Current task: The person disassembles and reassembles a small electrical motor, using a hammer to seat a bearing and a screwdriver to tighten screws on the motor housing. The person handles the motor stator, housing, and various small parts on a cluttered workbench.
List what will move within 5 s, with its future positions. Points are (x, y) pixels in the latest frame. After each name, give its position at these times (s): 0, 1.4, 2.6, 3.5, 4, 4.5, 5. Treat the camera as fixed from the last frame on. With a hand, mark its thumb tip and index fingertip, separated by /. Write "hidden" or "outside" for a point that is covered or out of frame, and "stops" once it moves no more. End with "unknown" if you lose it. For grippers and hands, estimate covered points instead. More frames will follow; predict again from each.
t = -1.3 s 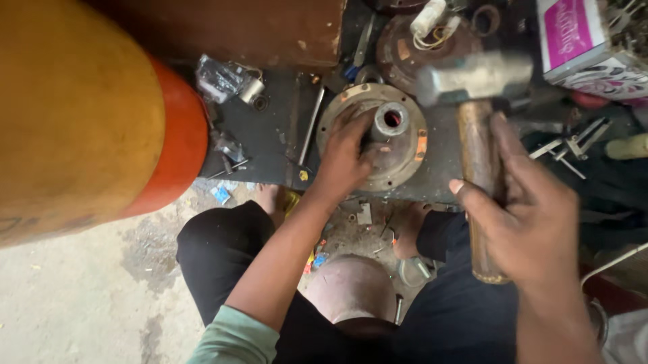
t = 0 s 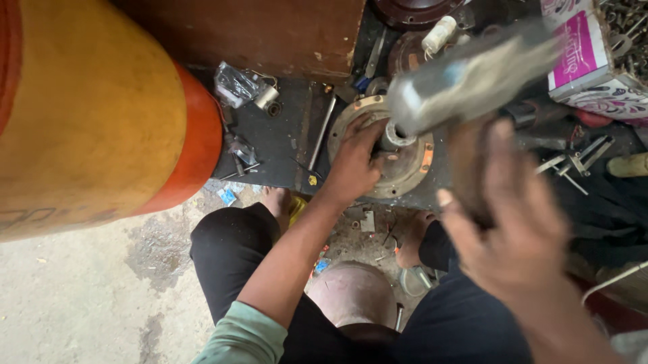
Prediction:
wooden-handled sledge hammer: (474, 136) (427, 163) (497, 160) stops
thick steel pipe sleeve: (397, 135) hidden (446, 155) (572, 134) stops
round fan motor with red wires: (381, 147) (381, 147) (381, 147) (392, 148) stops
left hand: (381, 156)/(386, 120) (391, 153)/(399, 126) (434, 171)/(440, 129) (408, 149)/(400, 131) (393, 153)/(406, 136) (411, 156)/(403, 126) (406, 146)/(408, 132)
right hand: (434, 187)/(440, 144) (433, 208)/(440, 147) (432, 185)/(467, 123) (481, 138)/(518, 114) (425, 159)/(439, 139) (423, 159)/(433, 144) (431, 160)/(443, 140)

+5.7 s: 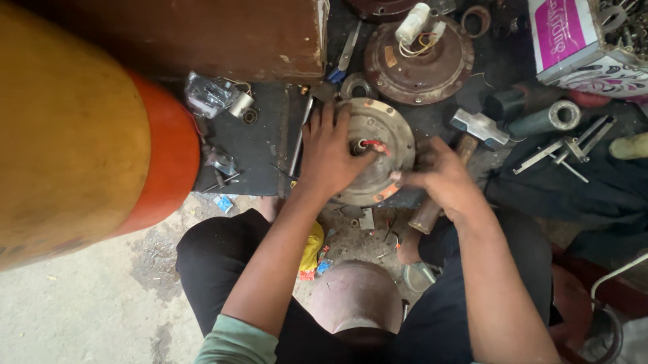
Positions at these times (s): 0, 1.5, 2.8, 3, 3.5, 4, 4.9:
left hand: (378, 154)/(348, 102) (380, 169)/(350, 108) (350, 176)/(324, 130) (372, 179)/(335, 131) (385, 162)/(347, 111) (386, 146)/(345, 102) (351, 168)/(330, 109)
right hand: (397, 177)/(409, 147) (391, 149)/(401, 118) (347, 154)/(372, 147) (381, 164)/(394, 154) (409, 159)/(418, 147) (406, 152)/(413, 133) (356, 166)/(361, 130)

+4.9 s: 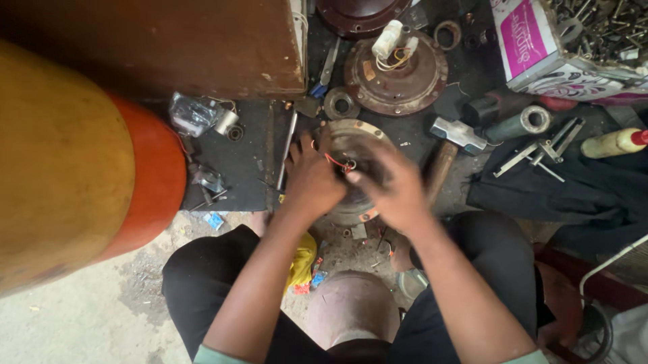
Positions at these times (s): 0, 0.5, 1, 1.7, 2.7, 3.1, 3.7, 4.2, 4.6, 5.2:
wooden-handled sledge hammer: (442, 166) (442, 166) (442, 166) (446, 175) (429, 201) (417, 206) (416, 204) (475, 170) (454, 159) (456, 149)
round fan motor with red wires: (349, 171) (367, 168) (360, 171) (363, 173) (335, 150) (341, 156) (341, 153) (360, 172) (371, 174) (386, 181)
left hand: (346, 180)/(323, 122) (356, 186)/(328, 126) (359, 184)/(325, 129) (385, 168)/(330, 121) (323, 129)/(341, 116) (327, 136)/(346, 123) (332, 128)/(353, 113) (378, 168)/(356, 120) (385, 171)/(361, 115) (391, 167)/(375, 120)
right hand: (352, 179)/(356, 142) (352, 174)/(366, 155) (367, 169)/(360, 155) (440, 161)/(458, 144) (406, 202)/(405, 194) (394, 211)/(396, 201) (393, 207)/(394, 203) (457, 167)/(470, 151) (439, 157)/(460, 134) (433, 130)/(394, 137)

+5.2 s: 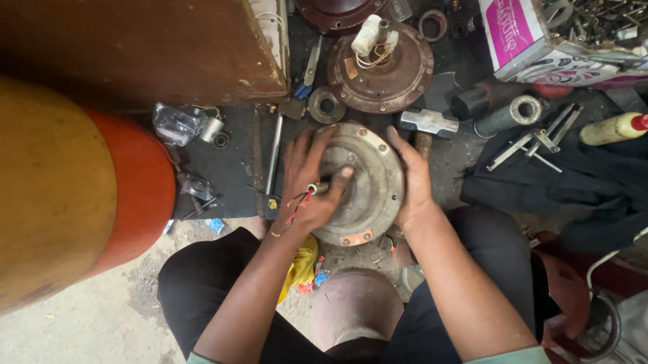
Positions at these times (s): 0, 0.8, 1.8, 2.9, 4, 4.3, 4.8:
left hand: (351, 170)/(332, 125) (335, 158)/(323, 128) stops
right hand: (394, 131)/(358, 140) (385, 136)/(353, 123) (392, 139)/(358, 118) (387, 140)/(353, 124) stops

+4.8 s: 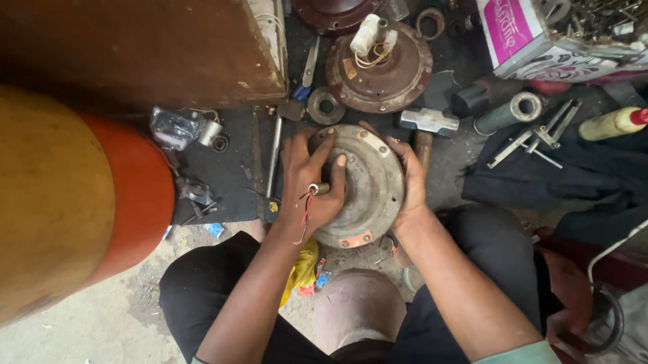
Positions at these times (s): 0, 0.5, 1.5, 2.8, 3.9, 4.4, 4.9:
round fan motor with red wires: (349, 186) (347, 187) (348, 190) (335, 180) stops
left hand: (341, 161)/(335, 131) (338, 164)/(333, 135) (337, 163)/(329, 137) (337, 163)/(326, 127) (323, 194)/(308, 141) (323, 188)/(307, 143) (330, 192)/(304, 149)
right hand: (392, 139)/(359, 125) (390, 141)/(359, 129) (387, 142)/(355, 133) (375, 141)/(359, 131) (319, 184)/(334, 163) (323, 179)/(340, 161) (329, 179)/(338, 162)

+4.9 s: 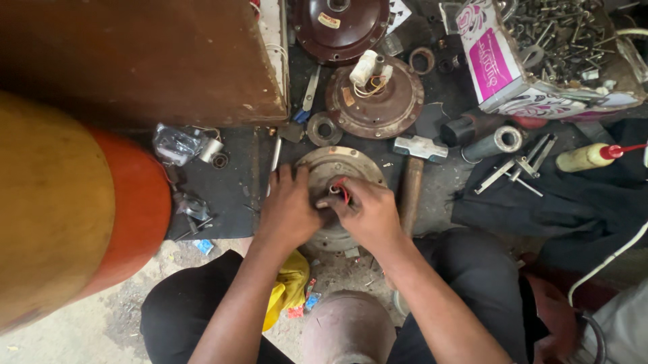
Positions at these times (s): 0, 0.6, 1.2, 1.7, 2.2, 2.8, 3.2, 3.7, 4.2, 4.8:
left hand: (327, 211)/(303, 168) (324, 212)/(304, 164) (320, 211)/(305, 162) (364, 197)/(354, 175) (379, 198)/(370, 198) (327, 203)/(349, 179) (353, 196)/(337, 187) stops
right hand: (328, 198)/(337, 183) (325, 201)/(339, 182) (327, 202)/(343, 179) (367, 176)/(376, 155) (362, 188)/(361, 152) (360, 176)/(360, 151) (362, 178)/(370, 156) outside outside outside

